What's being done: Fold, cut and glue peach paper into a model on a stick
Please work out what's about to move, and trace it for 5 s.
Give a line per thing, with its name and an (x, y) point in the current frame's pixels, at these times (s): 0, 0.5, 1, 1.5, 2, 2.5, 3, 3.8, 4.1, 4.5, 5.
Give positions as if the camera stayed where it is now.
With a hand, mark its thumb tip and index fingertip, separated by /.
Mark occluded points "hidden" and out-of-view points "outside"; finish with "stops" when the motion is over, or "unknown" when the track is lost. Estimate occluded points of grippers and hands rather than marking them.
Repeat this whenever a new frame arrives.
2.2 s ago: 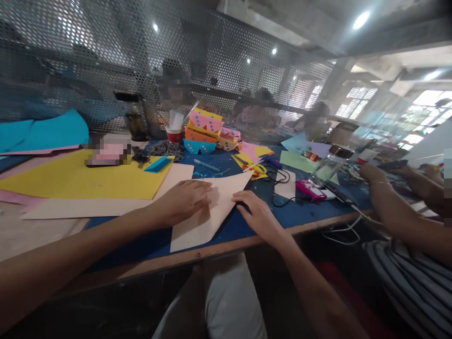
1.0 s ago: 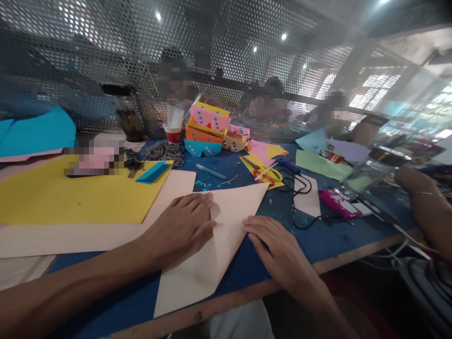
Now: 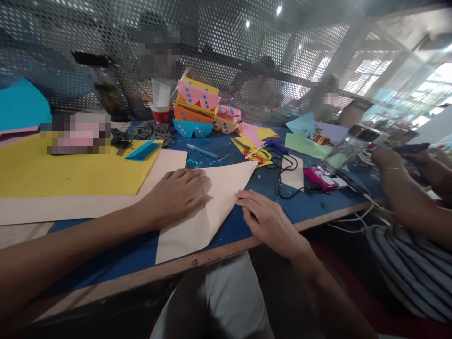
right hand: (249, 208)/(232, 204) (248, 211)/(232, 211) (246, 217)/(231, 215) (240, 223)/(228, 222) (239, 230)/(227, 226) (236, 237)/(222, 231) (237, 241)/(219, 233) (230, 249)/(216, 244) (231, 255)/(213, 248) (230, 258)/(218, 239) (216, 261)/(211, 238)

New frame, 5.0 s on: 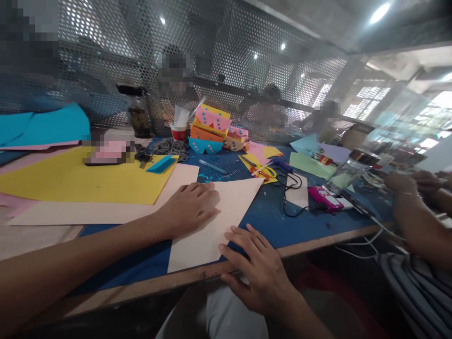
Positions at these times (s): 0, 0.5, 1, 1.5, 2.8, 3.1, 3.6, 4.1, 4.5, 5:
folded peach paper sheet: (215, 221) (218, 223) (218, 225) (229, 212) (210, 217) (209, 217) (211, 220) stops
left hand: (216, 209)/(217, 197) (215, 210)/(217, 198) (210, 194)/(211, 185) (204, 182)/(207, 184) (172, 208)/(184, 195) (175, 209)/(182, 211) (175, 221)/(188, 219) (173, 230)/(190, 228) (172, 229)/(186, 230) (174, 231)/(186, 230)
right hand: (223, 275)/(220, 250) (222, 275)/(220, 249) (225, 276)/(230, 258) (258, 252)/(254, 251) (256, 227)/(248, 226) (258, 230)/(247, 227) (268, 236)/(254, 227) (270, 231)/(257, 227) (269, 230)/(260, 228) (268, 229)/(263, 228)

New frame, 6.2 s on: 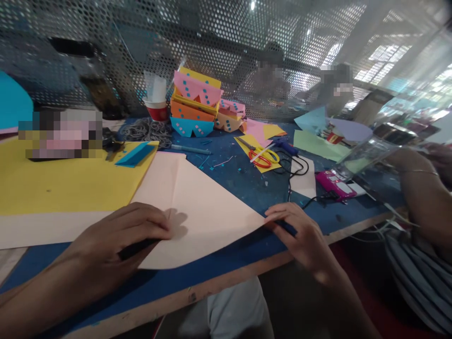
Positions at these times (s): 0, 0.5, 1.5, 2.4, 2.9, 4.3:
folded peach paper sheet: (205, 215) (207, 203) (211, 202) (213, 219) (213, 217) (213, 202)
left hand: (156, 234)/(172, 239) (170, 228)/(169, 234) (174, 221)/(160, 230) (168, 231)/(180, 238) (168, 232)/(180, 237) (180, 226)/(164, 236)
right hand: (269, 220)/(265, 223) (266, 216)/(270, 223) (265, 215)/(272, 221) (280, 223)/(275, 224) (277, 222)/(275, 224) (271, 217)/(277, 223)

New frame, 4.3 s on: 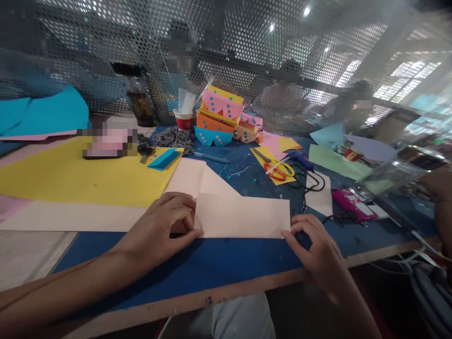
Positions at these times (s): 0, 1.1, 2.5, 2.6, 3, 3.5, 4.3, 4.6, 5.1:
left hand: (200, 229)/(185, 237) (197, 235)/(208, 233) (204, 252)/(215, 232) (205, 255)/(214, 232) (206, 258)/(216, 234) (205, 257)/(216, 235) (205, 263)/(220, 237) (204, 264)/(218, 238) (215, 275)/(227, 239)

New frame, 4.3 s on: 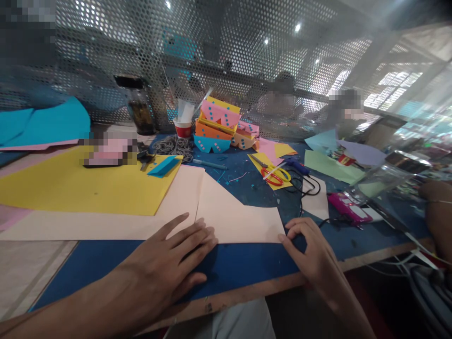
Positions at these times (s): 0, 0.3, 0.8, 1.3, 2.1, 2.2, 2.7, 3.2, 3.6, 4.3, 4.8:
left hand: (204, 270)/(219, 242) (203, 271)/(217, 244) (214, 281)/(227, 245) (233, 283)/(238, 242) (236, 322)/(237, 246) (236, 325)/(236, 246) (236, 322)/(234, 249) (236, 316)/(238, 246) (232, 312)/(237, 244) (233, 316)/(237, 245) (225, 305)/(223, 247)
right hand: (284, 233)/(291, 240) (284, 233)/(292, 240) (284, 233)/(291, 239) (282, 233)/(290, 238) (274, 233)/(275, 232) (273, 230)/(272, 220) (243, 238)/(239, 234) (266, 239)/(254, 226) (279, 239)/(269, 224) (271, 249)/(254, 245) (273, 248)/(255, 248)

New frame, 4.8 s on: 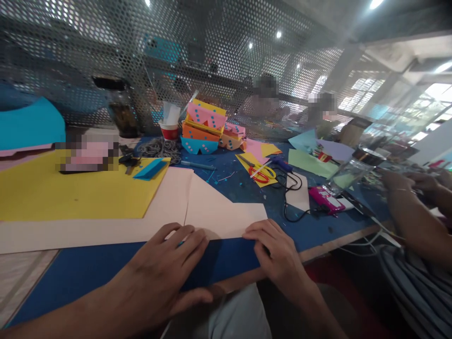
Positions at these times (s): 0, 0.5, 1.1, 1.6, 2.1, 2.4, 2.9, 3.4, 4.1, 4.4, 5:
left hand: (217, 294)/(213, 242) (194, 291)/(196, 245) (194, 290)/(208, 245) (204, 300)/(215, 243) (210, 307)/(215, 243) (211, 271)/(217, 241) (213, 232)/(210, 234) (213, 231)/(208, 235) (211, 230)/(208, 234) (204, 232)/(208, 234) (201, 233)/(209, 233)
right hand: (260, 239)/(243, 240) (260, 238)/(243, 240) (260, 239)/(243, 241) (233, 247)/(214, 243) (236, 247)/(218, 244) (228, 232)/(225, 235) (230, 236)/(223, 228) (242, 234)/(231, 225) (266, 233)/(251, 221) (270, 235)/(254, 220) (275, 235)/(254, 219)

